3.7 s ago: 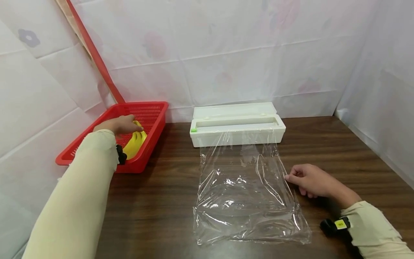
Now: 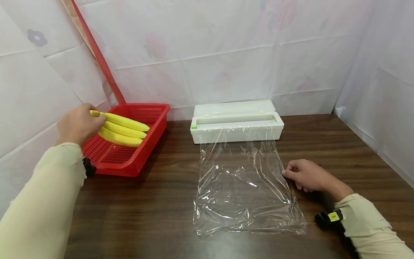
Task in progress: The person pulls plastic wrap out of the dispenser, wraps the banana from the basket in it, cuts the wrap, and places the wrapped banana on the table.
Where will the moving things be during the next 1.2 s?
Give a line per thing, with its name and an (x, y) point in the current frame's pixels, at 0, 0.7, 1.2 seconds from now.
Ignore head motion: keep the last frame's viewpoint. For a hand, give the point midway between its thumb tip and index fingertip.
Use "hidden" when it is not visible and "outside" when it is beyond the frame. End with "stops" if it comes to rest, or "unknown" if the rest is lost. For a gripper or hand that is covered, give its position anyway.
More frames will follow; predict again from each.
bunch of yellow bananas: (122, 129) (123, 123) (143, 117)
left hand: (92, 116) (87, 116) (106, 112)

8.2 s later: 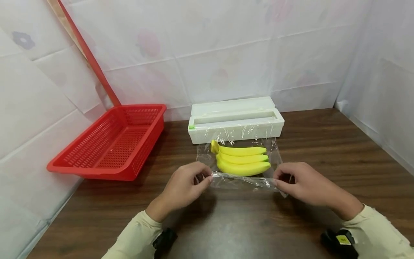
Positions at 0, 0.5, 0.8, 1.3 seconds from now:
sheet of clear plastic wrap: (242, 167) (241, 157) (243, 154) (241, 152)
left hand: (206, 180) (206, 163) (207, 154) (209, 144)
right hand: (269, 186) (267, 167) (269, 164) (267, 158)

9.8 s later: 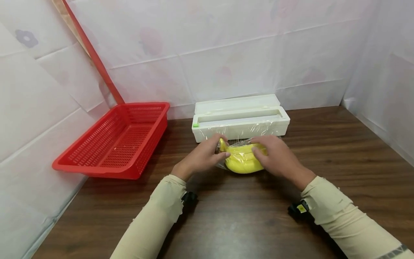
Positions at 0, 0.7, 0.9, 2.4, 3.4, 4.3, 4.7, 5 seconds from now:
right hand: (248, 145) (274, 145) (272, 152) (269, 158) (268, 146) (267, 144) (266, 147) (264, 149)

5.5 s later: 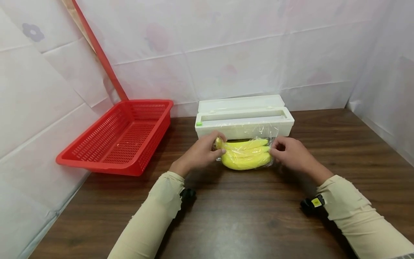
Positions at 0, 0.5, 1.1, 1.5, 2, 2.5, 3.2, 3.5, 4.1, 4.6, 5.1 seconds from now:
left hand: (220, 146) (214, 139) (210, 140) (210, 139) (209, 140) (211, 145) (210, 145) (210, 145) (211, 144) (211, 141) (209, 137)

